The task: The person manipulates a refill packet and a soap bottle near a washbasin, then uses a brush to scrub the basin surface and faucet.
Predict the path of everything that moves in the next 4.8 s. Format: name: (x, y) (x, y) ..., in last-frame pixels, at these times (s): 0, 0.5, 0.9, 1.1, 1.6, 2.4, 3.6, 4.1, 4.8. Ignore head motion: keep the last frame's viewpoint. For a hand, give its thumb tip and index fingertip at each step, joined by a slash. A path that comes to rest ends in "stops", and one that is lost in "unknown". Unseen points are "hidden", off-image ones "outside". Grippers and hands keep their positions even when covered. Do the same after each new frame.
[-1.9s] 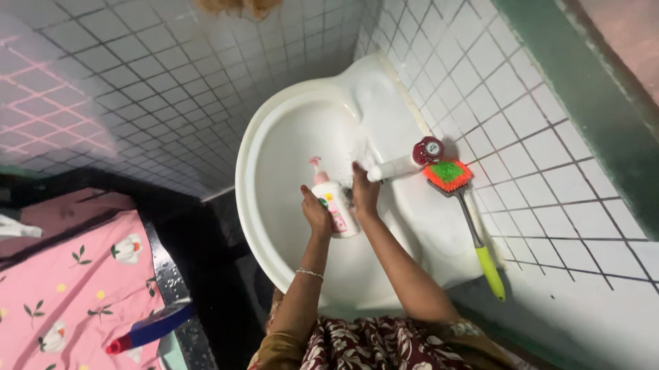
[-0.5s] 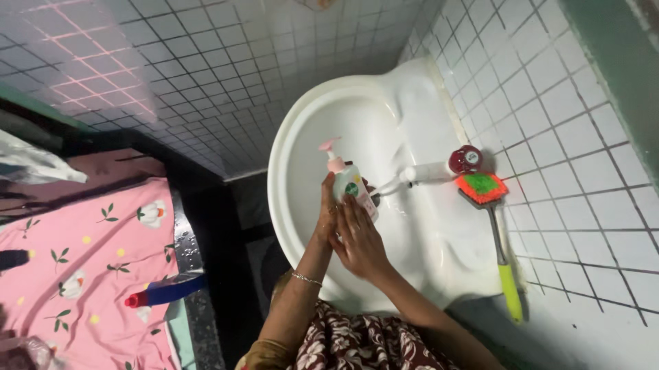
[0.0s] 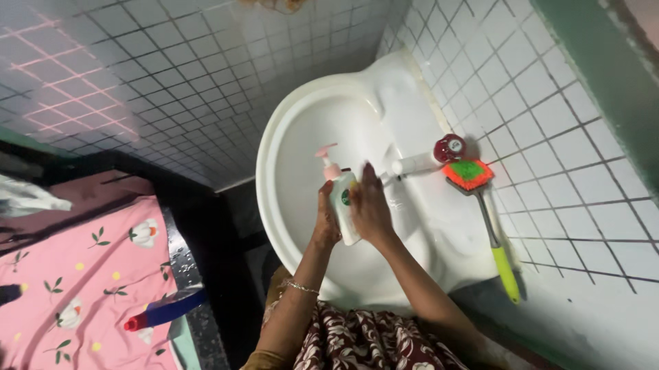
white soap bottle with pink pump: (344, 201) (359, 202) (366, 198) (379, 172) (387, 185) (382, 179) (374, 250) (388, 212) (381, 221)
left hand: (322, 183)/(347, 175) (361, 197)/(362, 166) (368, 162)/(353, 153) (384, 224)/(374, 188) (377, 190)/(354, 165) (380, 183)/(362, 166) (375, 210)/(381, 210) (383, 176)/(402, 155) (375, 177)/(397, 165)
right hand: (345, 196)/(361, 167) (370, 219)/(358, 200) (368, 218)/(353, 194) (386, 193)/(368, 174) (390, 184)/(372, 170) (388, 183)/(376, 175) (390, 249)/(348, 217) (386, 236)/(376, 191) (387, 239)/(364, 208)

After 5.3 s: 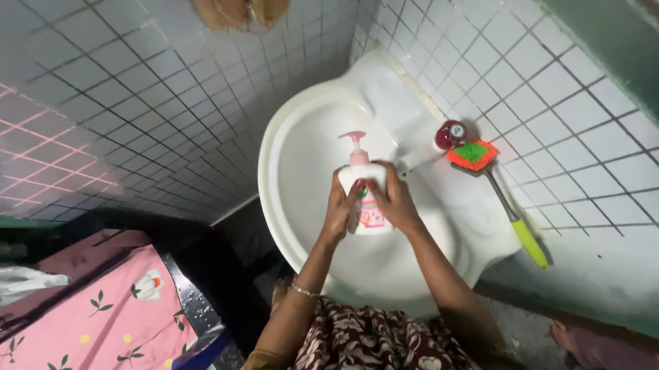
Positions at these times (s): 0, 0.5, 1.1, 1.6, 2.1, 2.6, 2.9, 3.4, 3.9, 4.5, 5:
white soap bottle with pink pump: (364, 195) (370, 193) (365, 173) (357, 179) (348, 176) (368, 211) (369, 207) (364, 206) (381, 204) (387, 236) (398, 221)
left hand: (359, 177)/(355, 167) (356, 169)/(368, 172) (354, 188)/(343, 159) (355, 169)/(359, 157) (345, 171)/(360, 153) (363, 189)/(369, 191) (366, 196)/(367, 187) (342, 184)/(362, 185) (365, 189)/(370, 184) (383, 169)/(384, 174) (377, 167)/(382, 151)
right hand: (371, 184)/(378, 168) (342, 235)/(344, 202) (370, 165)/(374, 157) (352, 222)/(368, 186) (376, 237)/(369, 223) (374, 164)/(375, 177) (379, 187)/(371, 178) (365, 164)/(370, 177) (395, 185)/(388, 195) (400, 217)/(393, 227) (417, 209)/(406, 220)

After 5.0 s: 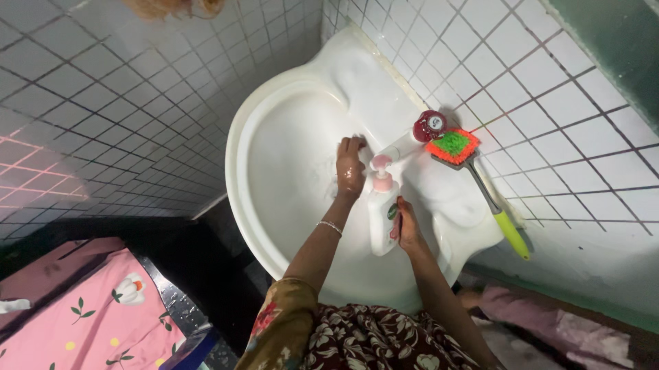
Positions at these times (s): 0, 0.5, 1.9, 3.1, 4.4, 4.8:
white soap bottle with pink pump: (384, 213) (386, 214) (369, 214) (364, 199) (353, 204) (364, 204)
left hand: (358, 161)/(363, 143) (367, 172)/(369, 161) (369, 186)/(369, 168) (357, 171)/(363, 165) (342, 167)/(344, 162) (356, 171)/(354, 160)
right hand: (403, 199)/(392, 211) (407, 200)/(393, 208) (389, 195)/(385, 209) (385, 173)/(376, 196) (370, 176)/(365, 201) (383, 176)/(369, 198)

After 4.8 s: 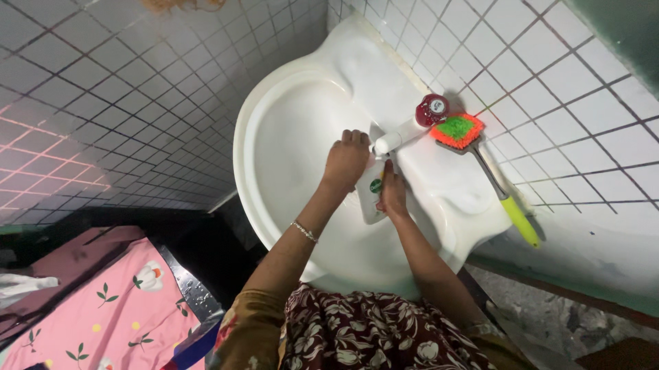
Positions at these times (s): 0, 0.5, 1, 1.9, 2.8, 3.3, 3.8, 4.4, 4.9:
white soap bottle with pink pump: (371, 189) (371, 198) (370, 199) (353, 176) (351, 179) (353, 184) (381, 214) (387, 202) (381, 206)
left hand: (362, 155)/(360, 144) (375, 167)/(382, 152) (370, 164)/(371, 161) (328, 175)/(349, 168) (350, 176)/(350, 168) (332, 180)/(347, 167) (369, 152)/(375, 159) (377, 161)/(386, 146) (370, 174)/(376, 166)
right hand: (389, 160)/(376, 184) (387, 166)/(372, 176) (386, 166)/(377, 187) (367, 139)/(362, 149) (368, 157)/(366, 154) (358, 171)/(361, 164) (376, 221)/(384, 203) (378, 210)/(392, 194) (373, 213)/(386, 195)

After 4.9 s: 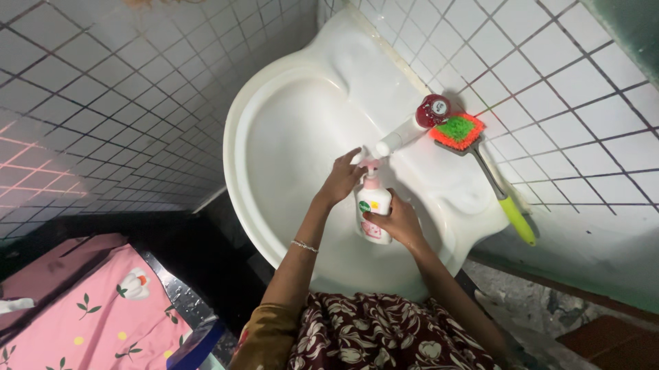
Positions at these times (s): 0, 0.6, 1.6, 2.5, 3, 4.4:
white soap bottle with pink pump: (374, 209) (373, 203) (354, 194) (334, 184) (401, 64) (408, 64)
left hand: (362, 175)/(368, 167) (351, 182)/(363, 157) (331, 142)/(342, 158) (357, 192)/(355, 181) (359, 189)/(363, 189) (352, 187)/(356, 185)
right hand: (366, 216)/(379, 197) (363, 212)/(379, 191) (350, 198)/(356, 181) (335, 202)/(338, 166) (385, 77)/(415, 46) (356, 131)/(360, 149)

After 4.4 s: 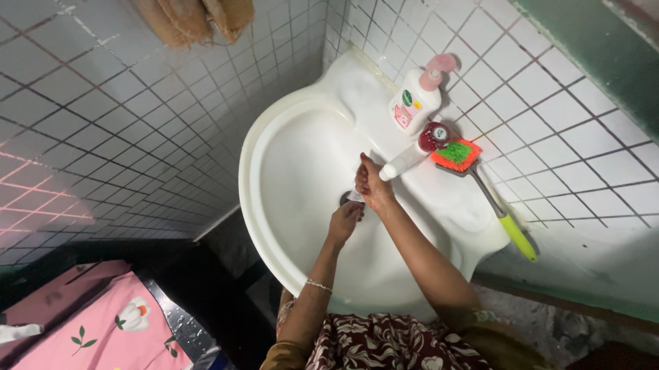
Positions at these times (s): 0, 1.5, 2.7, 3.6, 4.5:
orange and green scrub brush: (485, 191) (485, 191) (485, 191) (485, 191) (528, 209)
left hand: (358, 209)/(362, 208) (464, 97)/(465, 91) (361, 195)/(378, 189) (349, 207)/(361, 205) (344, 165)/(353, 164)
right hand: (364, 157)/(367, 173) (501, 129)/(487, 105) (402, 199)/(396, 195) (482, 202)/(482, 190) (511, 229)/(517, 225)

